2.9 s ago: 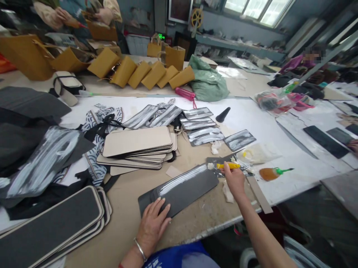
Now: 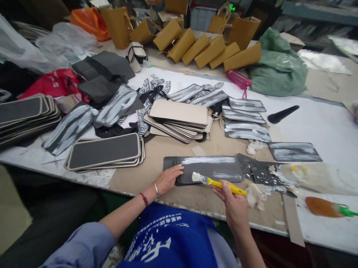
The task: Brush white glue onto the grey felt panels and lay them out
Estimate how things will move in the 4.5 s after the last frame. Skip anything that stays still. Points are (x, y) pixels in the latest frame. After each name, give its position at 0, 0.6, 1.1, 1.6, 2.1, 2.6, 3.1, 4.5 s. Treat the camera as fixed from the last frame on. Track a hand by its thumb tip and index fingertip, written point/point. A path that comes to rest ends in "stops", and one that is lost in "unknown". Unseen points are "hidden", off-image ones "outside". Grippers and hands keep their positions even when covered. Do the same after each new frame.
yellow-handled glue brush: (219, 184) (233, 183) (274, 185) (249, 179) (216, 173) (208, 170) (240, 167) (228, 188)
left hand: (173, 176)/(184, 174) (171, 175)/(183, 175) (179, 179)/(185, 175) (182, 182)/(185, 175) stops
right hand: (223, 183)/(220, 182) (235, 180)/(234, 180) (276, 181)/(270, 184) (246, 180)/(242, 174) (217, 172)/(213, 172) (208, 168)/(207, 168) (242, 165)/(238, 166) (230, 189)/(225, 186)

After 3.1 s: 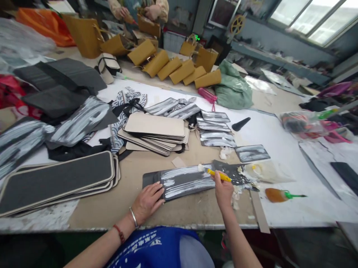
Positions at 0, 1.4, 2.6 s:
yellow-handled glue brush: (215, 173) (208, 196) (229, 187)
right hand: (217, 172)/(214, 173) (209, 196)/(206, 194) (229, 185)/(224, 183)

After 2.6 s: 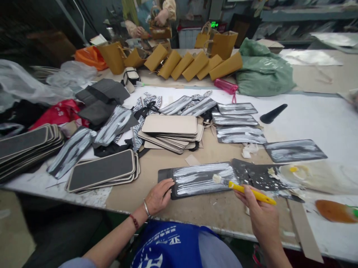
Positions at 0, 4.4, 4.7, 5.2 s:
yellow-handled glue brush: (246, 191) (357, 199) (312, 174) (279, 178)
left hand: (168, 190)/(175, 184) (234, 137)/(224, 138) unknown
right hand: (244, 188)/(241, 186) outside/(347, 194) (313, 173)/(307, 173) unknown

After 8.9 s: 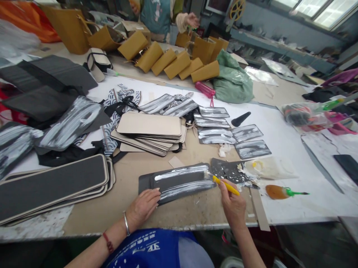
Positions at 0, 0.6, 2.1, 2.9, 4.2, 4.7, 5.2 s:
yellow-handled glue brush: (224, 184) (210, 187) (195, 201) (218, 192) (205, 182) (234, 182) (225, 184)
left hand: (155, 202)/(161, 198) (154, 203)/(159, 199) (151, 203)/(153, 204) (155, 205)/(156, 202) (156, 202)/(157, 200) (156, 203)/(158, 200) (154, 195)/(157, 188)
right hand: (222, 184)/(220, 180) (208, 189)/(207, 184) (193, 199)/(194, 197) (222, 191)/(221, 190) (203, 181)/(202, 180) (232, 178)/(231, 179) unknown

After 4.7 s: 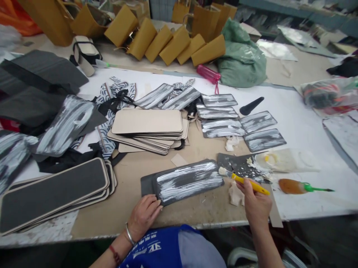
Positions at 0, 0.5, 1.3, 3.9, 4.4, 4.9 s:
yellow-handled glue brush: (245, 182) (234, 185) (216, 190) hidden hidden (243, 217)
grey felt panel: (189, 181) (190, 180) (191, 181) (321, 207) (308, 201) (308, 201)
left hand: (159, 206)/(161, 203) (156, 199)/(159, 191) (151, 179)/(159, 178) (314, 214)/(310, 210) (310, 230)/(301, 227) (171, 203)/(175, 203)

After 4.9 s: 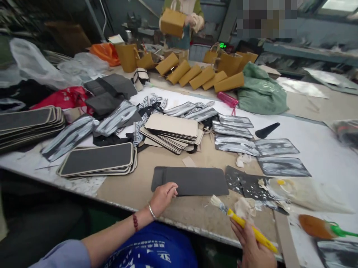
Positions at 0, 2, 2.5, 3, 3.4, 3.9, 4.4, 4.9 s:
yellow-handled glue brush: (243, 224) (298, 191) (257, 184) (216, 177) (184, 171) (230, 178) (245, 196) (256, 204)
right hand: (246, 225)/(241, 219) (292, 187)/(289, 187) unknown

